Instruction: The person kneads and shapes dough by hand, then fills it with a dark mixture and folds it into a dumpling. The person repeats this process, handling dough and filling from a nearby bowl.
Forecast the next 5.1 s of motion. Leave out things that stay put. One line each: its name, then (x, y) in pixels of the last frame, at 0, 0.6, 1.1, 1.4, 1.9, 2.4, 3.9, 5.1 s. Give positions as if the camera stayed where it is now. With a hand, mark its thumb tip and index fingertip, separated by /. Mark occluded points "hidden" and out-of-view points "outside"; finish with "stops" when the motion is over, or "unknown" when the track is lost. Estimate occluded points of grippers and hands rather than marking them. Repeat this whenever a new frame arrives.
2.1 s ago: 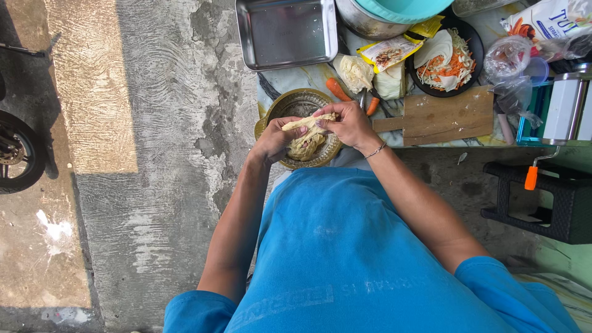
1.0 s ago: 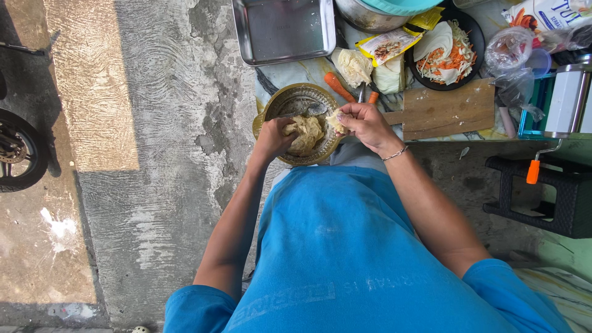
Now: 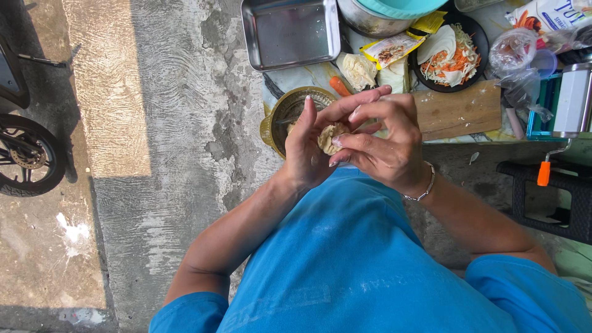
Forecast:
small piece of yellow dough: (332, 139) (345, 142) (369, 144) (351, 143) (349, 101) (351, 91) outside outside
left hand: (302, 97)/(371, 98) (290, 106)/(377, 71) (315, 141)/(365, 51) (299, 125)/(332, 26) (335, 107)/(335, 95) (350, 122)/(333, 68) outside outside
right hand: (331, 161)/(342, 138) (367, 155)/(371, 95) (374, 152)/(369, 101) (339, 151)/(359, 127) (334, 125)/(348, 82) (361, 96)/(372, 67) outside outside

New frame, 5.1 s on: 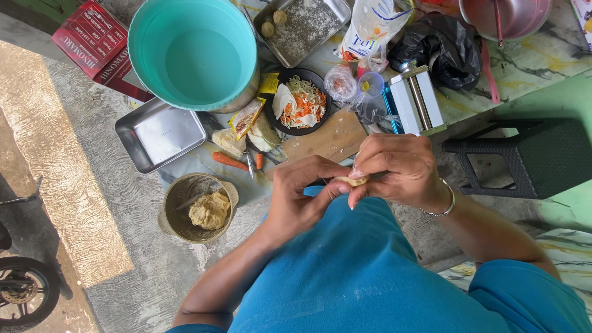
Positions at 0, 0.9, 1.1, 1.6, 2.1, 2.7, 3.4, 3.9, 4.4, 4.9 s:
small piece of yellow dough: (352, 180) (318, 161) (320, 173) (321, 192) (304, 154) (286, 167) (319, 170) (327, 167) (326, 171) (330, 174)
left hand: (346, 189)/(345, 175) (315, 163)/(317, 154) (329, 189)/(318, 150) (323, 196)/(322, 171) (303, 161)/(300, 143) (277, 155)/(285, 161) (322, 171)/(318, 167) (336, 177)/(324, 153) (339, 183)/(328, 154) (334, 171)/(330, 167)
right hand: (348, 205)/(354, 172) (327, 160)/(332, 148) (327, 167)/(334, 159) (327, 190)/(333, 175) (308, 157)/(309, 148) (292, 184)/(286, 149) (331, 180)/(326, 157) (327, 168)/(333, 155) (331, 167)/(337, 159) (334, 169)/(341, 163)

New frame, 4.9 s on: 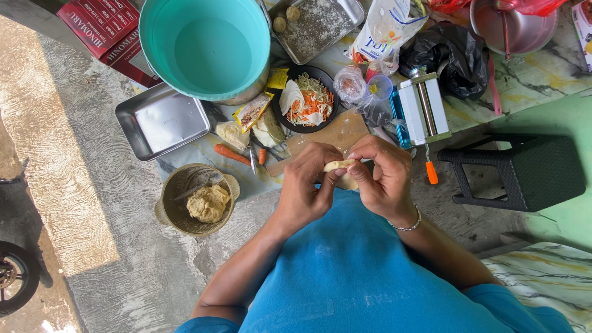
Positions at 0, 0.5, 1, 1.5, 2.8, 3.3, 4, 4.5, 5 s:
small piece of yellow dough: (340, 170) (332, 183) (336, 165) (344, 171) (341, 153) (325, 161) (333, 188) (342, 188) (348, 197)
left hand: (344, 167)/(341, 163) (332, 160)/(333, 172) (338, 168)/(335, 159) (347, 184)/(335, 163) (342, 172)/(333, 138) (336, 169)/(332, 158) (333, 183)/(330, 176) (332, 185)/(335, 176) (341, 193)/(342, 187)
right hand: (346, 165)/(352, 159) (347, 171)/(344, 151) (344, 168)/(346, 154) (346, 175)/(353, 166) (350, 150)/(357, 149) (332, 178)/(335, 141) (335, 185)/(343, 179) (345, 180)/(355, 178) (353, 202)/(362, 192)

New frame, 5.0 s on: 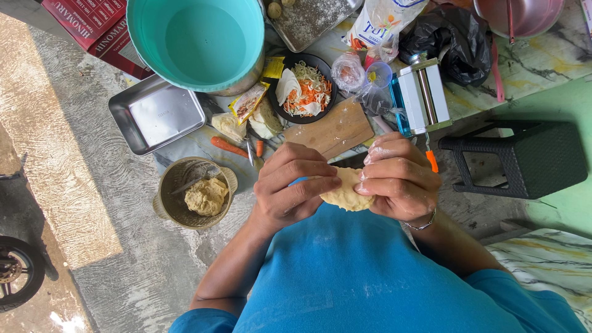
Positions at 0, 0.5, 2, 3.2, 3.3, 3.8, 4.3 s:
small piece of yellow dough: (347, 190) (344, 199) (337, 181) (336, 179) (338, 179) (347, 179) (346, 171)
left hand: (340, 185)/(341, 179) (335, 202)/(339, 199) (335, 182)/(335, 159) (326, 184)/(328, 143) (331, 189)/(332, 145) (343, 188)/(341, 162) (345, 179)/(334, 160)
right hand: (353, 194)/(362, 184) (354, 205)/(371, 201) (352, 172)/(351, 166) (364, 186)/(347, 185) (365, 189)/(348, 182) (357, 194)/(356, 184) (363, 175)/(369, 152)

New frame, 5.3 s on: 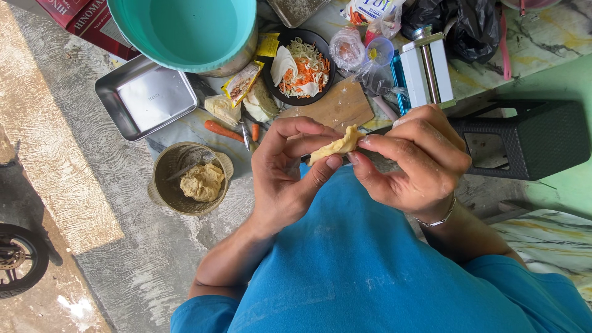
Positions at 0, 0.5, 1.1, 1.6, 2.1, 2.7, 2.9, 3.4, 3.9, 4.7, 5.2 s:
small piece of yellow dough: (338, 146) (339, 147) (326, 140) (343, 153) (353, 154) (357, 157) (357, 151) (359, 168) (364, 153) (299, 181) (337, 171)
left hand: (337, 162)/(318, 126) (334, 157)/(319, 123) (319, 144)/(321, 120) (336, 161)/(343, 138) (349, 169)/(354, 140) (349, 167)/(357, 138) (352, 163)/(353, 125) (364, 164)/(367, 139) (357, 156)/(357, 145) (296, 183)/(303, 182) (325, 188)/(324, 154)
right hand: (352, 146)/(366, 137) (372, 149)/(380, 148) (367, 156)/(384, 147) (381, 170)/(401, 162) (383, 180)/(404, 175) (392, 182)/(419, 187) (399, 172)/(423, 173) (384, 183)/(393, 138) (366, 155)/(369, 141) (309, 203)/(310, 175) (349, 166)/(344, 156)

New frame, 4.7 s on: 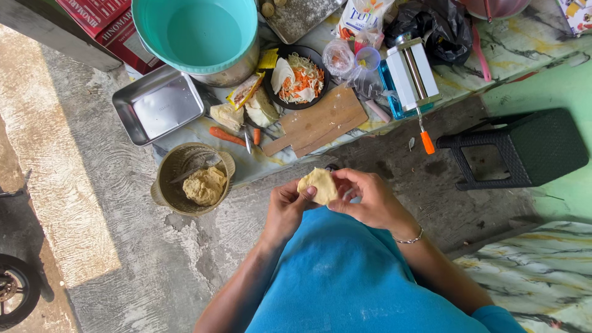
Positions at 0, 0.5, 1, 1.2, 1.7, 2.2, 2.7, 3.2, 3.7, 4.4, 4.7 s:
small piece of yellow dough: (318, 186) (356, 172) (436, 151) (454, 148) (447, 145) (525, 117) (512, 134) (497, 150) (505, 138) (447, 129) (390, 147)
left hand: (315, 189)/(321, 188) (345, 188)/(341, 157) (429, 168)/(429, 131) (455, 163)/(455, 123) (438, 136)/(446, 129) (514, 119)/(513, 99) (494, 154)/(506, 115) (487, 153)/(493, 132) (503, 142)/(509, 131) (434, 142)/(430, 117) (382, 149)/(375, 138)
right hand: (330, 205)/(329, 179) (368, 166)/(362, 157) (440, 155)/(442, 140) (454, 157)/(454, 130) (459, 145)/(460, 130) (563, 131)/(559, 121) (503, 159)/(543, 106) (517, 153)/(524, 136) (531, 135)/(530, 125) (473, 123)/(463, 107) (402, 166)/(405, 126)

